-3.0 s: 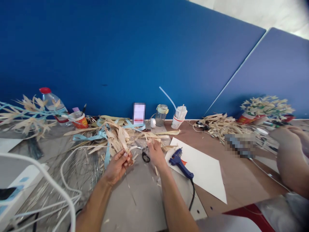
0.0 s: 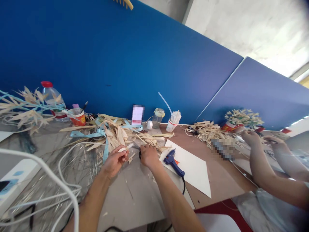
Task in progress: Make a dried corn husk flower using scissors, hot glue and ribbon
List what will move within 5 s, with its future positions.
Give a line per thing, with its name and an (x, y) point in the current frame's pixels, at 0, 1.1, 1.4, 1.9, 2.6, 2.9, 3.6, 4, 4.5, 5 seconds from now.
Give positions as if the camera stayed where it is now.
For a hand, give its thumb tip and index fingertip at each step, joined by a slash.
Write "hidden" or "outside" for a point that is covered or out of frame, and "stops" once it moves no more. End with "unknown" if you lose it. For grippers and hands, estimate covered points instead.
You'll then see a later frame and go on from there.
black-handled scissors: (139, 150) (145, 154) (142, 154) (146, 151) (145, 158) (145, 159) (144, 159) stops
left hand: (128, 152)/(125, 153) (132, 153)/(131, 152) (131, 152)/(130, 152) (127, 150)/(128, 150) (124, 151)/(126, 151) (124, 151)/(126, 151) (125, 152)/(126, 153) stops
right hand: (143, 153)/(142, 150) (148, 156)/(145, 153) (146, 157)/(140, 154) (145, 157)/(140, 152) (143, 165)/(141, 162) (143, 165)/(141, 163) (143, 164)/(141, 164) (143, 167)/(141, 165) stops

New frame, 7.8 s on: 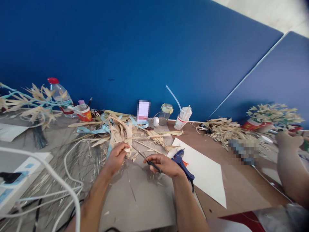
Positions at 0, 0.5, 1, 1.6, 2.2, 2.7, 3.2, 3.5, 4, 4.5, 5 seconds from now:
black-handled scissors: (147, 160) (147, 159) (148, 159) (148, 159) (148, 159) (148, 158) (147, 159) (147, 159) (148, 158) (149, 155) (147, 153)
right hand: (146, 168)/(143, 164) (147, 167)/(144, 163) (147, 168)/(144, 163) (148, 167)/(144, 163) (148, 167)/(144, 164) (148, 166)/(146, 161) (147, 168)/(145, 164) (147, 167)/(145, 164) (148, 166)/(146, 162) (148, 162)/(146, 159) (148, 160)/(144, 157)

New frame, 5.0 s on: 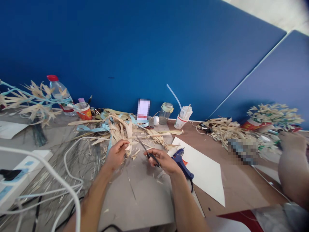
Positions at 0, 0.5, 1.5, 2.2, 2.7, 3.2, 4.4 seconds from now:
black-handled scissors: (147, 152) (150, 152) (145, 151) (145, 144) (145, 144) (145, 144) (148, 147)
small folded corn husk piece: (128, 148) (128, 147) (126, 143) (123, 141) (125, 143) (134, 145) (125, 143)
left hand: (128, 145)/(130, 145) (129, 145)/(129, 144) (129, 144)/(125, 142) (125, 142)/(122, 142) (126, 143)/(124, 142) (134, 147)/(132, 146) (132, 142)/(127, 149)
right hand: (148, 159)/(144, 155) (147, 153)/(144, 149) (147, 152)/(148, 145) (147, 149)/(147, 145) (141, 151)/(138, 151) (138, 147)/(142, 148) (153, 148)/(151, 143)

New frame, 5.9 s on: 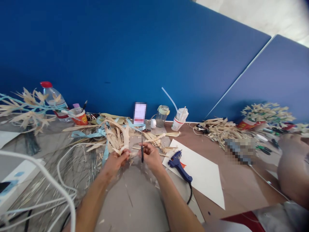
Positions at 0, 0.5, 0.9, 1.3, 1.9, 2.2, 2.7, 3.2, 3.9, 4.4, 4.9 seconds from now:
black-handled scissors: (142, 150) (144, 147) (142, 150) (140, 150) (140, 153) (141, 156) (138, 159) (144, 152) (139, 150) (143, 147) (146, 146)
small folded corn husk piece: (121, 150) (121, 149) (119, 147) (121, 150) (116, 149) (112, 147) (112, 148) (116, 148) (123, 150) (127, 153) (124, 150)
left hand: (131, 152)/(129, 157) (129, 149)/(132, 152) (128, 149)/(126, 156) (133, 153)/(130, 157) (125, 147)/(123, 151) (120, 144)/(119, 149) (122, 145)/(120, 150) (126, 148)/(125, 153) (135, 153)/(134, 153) (136, 156)/(135, 158) (136, 154)/(134, 154)
right hand: (137, 153)/(139, 145) (138, 152)/(140, 145) (138, 153)/(139, 146) (137, 154)/(138, 146) (136, 158)/(136, 150) (138, 163)/(137, 157) (137, 167)/(136, 162) (139, 157)/(139, 150) (133, 153)/(137, 146) (138, 151)/(141, 145) (141, 148)/(145, 143)

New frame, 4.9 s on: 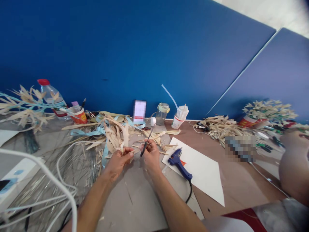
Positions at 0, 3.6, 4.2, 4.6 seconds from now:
black-handled scissors: (146, 144) (141, 150) (135, 151) (140, 148)
small folded corn husk piece: (123, 148) (109, 145) (114, 147) (118, 147)
left hand: (136, 153)/(133, 152) (121, 144)/(118, 146) (124, 145)/(121, 147) (130, 147)/(127, 151)
right hand: (141, 146)/(145, 141) (137, 155)/(138, 154) (130, 154)/(132, 150) (135, 151)/(138, 144)

